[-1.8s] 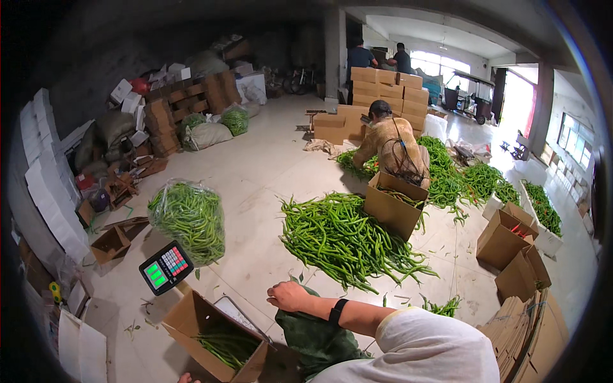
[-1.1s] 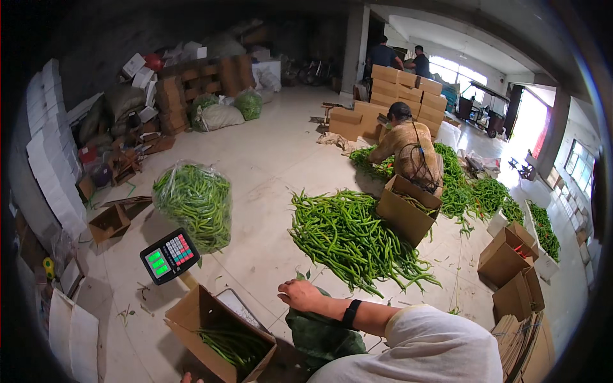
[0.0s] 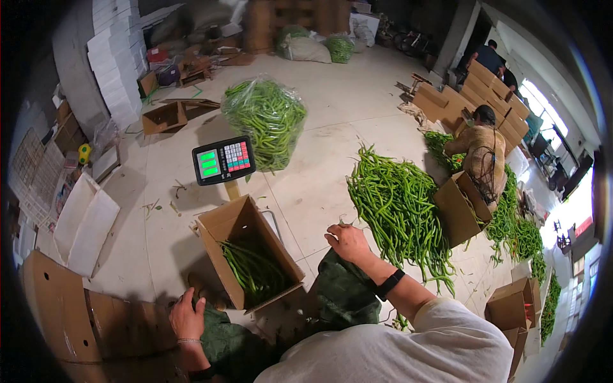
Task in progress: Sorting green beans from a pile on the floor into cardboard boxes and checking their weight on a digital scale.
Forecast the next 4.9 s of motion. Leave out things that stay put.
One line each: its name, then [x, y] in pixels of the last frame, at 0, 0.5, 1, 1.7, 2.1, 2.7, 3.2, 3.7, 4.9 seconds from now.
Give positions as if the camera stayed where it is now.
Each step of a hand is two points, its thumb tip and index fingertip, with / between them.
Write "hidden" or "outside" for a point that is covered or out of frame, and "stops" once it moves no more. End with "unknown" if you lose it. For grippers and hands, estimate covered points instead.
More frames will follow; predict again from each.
left hand: [201, 302]/[190, 290] [201, 301]/[190, 290] [200, 301]/[189, 291] [192, 299]/[187, 288] [200, 294]/[193, 283] [149, 292]/[150, 271] [208, 298]/[213, 272] [273, 381]/[297, 351] [196, 312]/[190, 298]

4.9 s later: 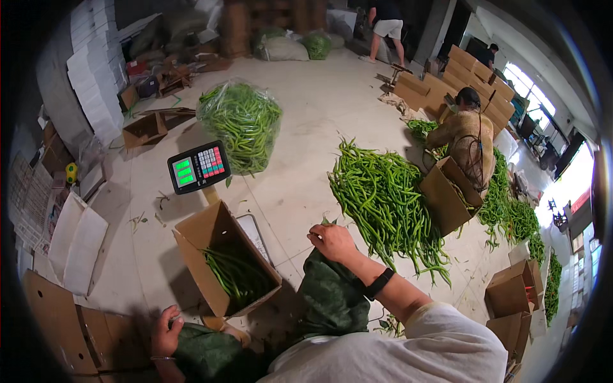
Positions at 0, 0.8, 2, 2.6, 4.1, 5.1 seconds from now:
left hand: [181, 321]/[174, 307] [181, 319]/[175, 307] [173, 310]/[166, 305] [166, 312]/[161, 309] [161, 304]/[160, 303] [144, 296]/[138, 294]
right hand: [311, 237]/[315, 234] [312, 236]/[316, 233] [315, 231]/[317, 227] [304, 237]/[309, 234] [270, 254]/[275, 249] [395, 271]/[406, 268]

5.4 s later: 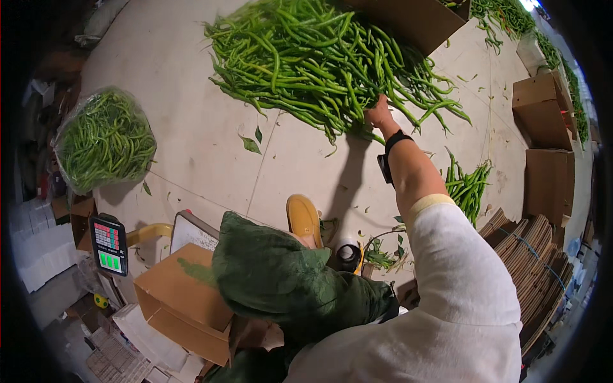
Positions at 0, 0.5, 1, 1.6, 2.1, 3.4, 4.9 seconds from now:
curved long green pepper: hidden [364, 107] [270, 213] [198, 371] [166, 326] hidden hidden
left hand: [176, 361]/[175, 359] [182, 361]/[182, 357] [195, 376]/[190, 370] [183, 377]/[180, 367] [156, 327]/[158, 321] [257, 282]/[252, 268] [269, 280]/[266, 267]
right hand: [362, 106]/[373, 93] [368, 99]/[363, 103] [324, 247]/[302, 248] [257, 376]/[254, 367] [272, 304]/[264, 296] [324, 218]/[321, 220] [317, 94]/[311, 90]

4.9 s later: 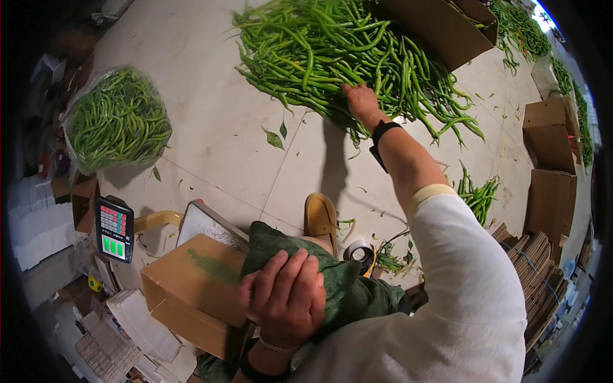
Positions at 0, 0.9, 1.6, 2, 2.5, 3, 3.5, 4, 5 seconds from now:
straight long green pepper: hidden [314, 195] [179, 372] [185, 372] [188, 344] hidden hidden hidden hidden
left hand: [314, 277]/[312, 264] [275, 282]/[270, 270] outside/[200, 365] outside/[208, 365] [217, 371]/[200, 345] [222, 366]/[215, 350] outside outside/[177, 376] outside/[199, 381]
right hand: [351, 95]/[345, 90] [350, 228]/[329, 227] [260, 368]/[260, 368] [267, 371]/[271, 371] [273, 349]/[274, 351] [447, 113]/[447, 88] unknown

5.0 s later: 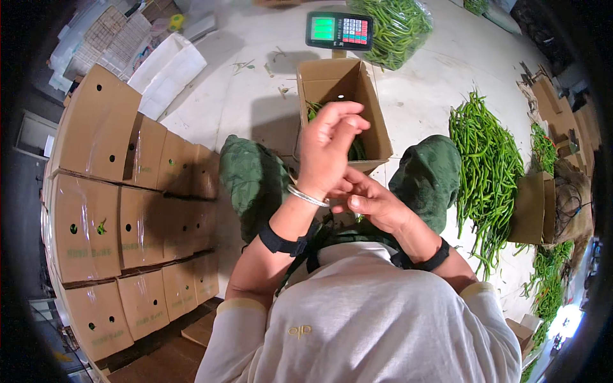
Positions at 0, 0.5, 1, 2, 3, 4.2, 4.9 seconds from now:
left hand: [354, 119]/[360, 108] [386, 118]/[389, 104] [389, 141]/[396, 124] [366, 141]/[370, 127] unknown
right hand: [350, 202]/[328, 172] [341, 223]/[317, 185] [322, 219]/[312, 187] [328, 212]/[318, 196] unknown

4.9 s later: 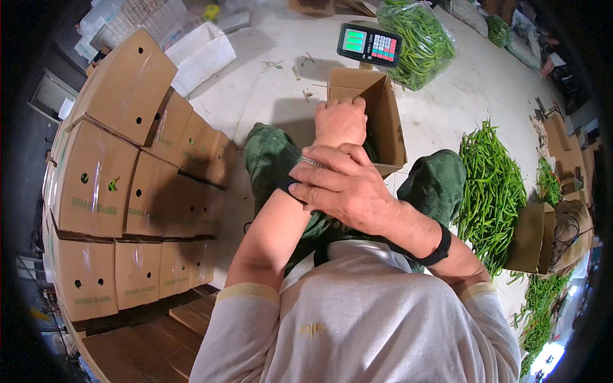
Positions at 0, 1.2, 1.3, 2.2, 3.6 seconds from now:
black device with strap: hidden hidden hidden [312, 175] [128, 209]
left hand: [361, 116]/[354, 106] [322, 122]/[320, 120] [321, 122]/[319, 120] [328, 136]/[324, 136] [102, 201]/[128, 189]
right hand: [314, 204]/[299, 186] [297, 191]/[306, 181] [299, 191]/[307, 184] [310, 134]/[315, 143] [291, 203]/[276, 186]

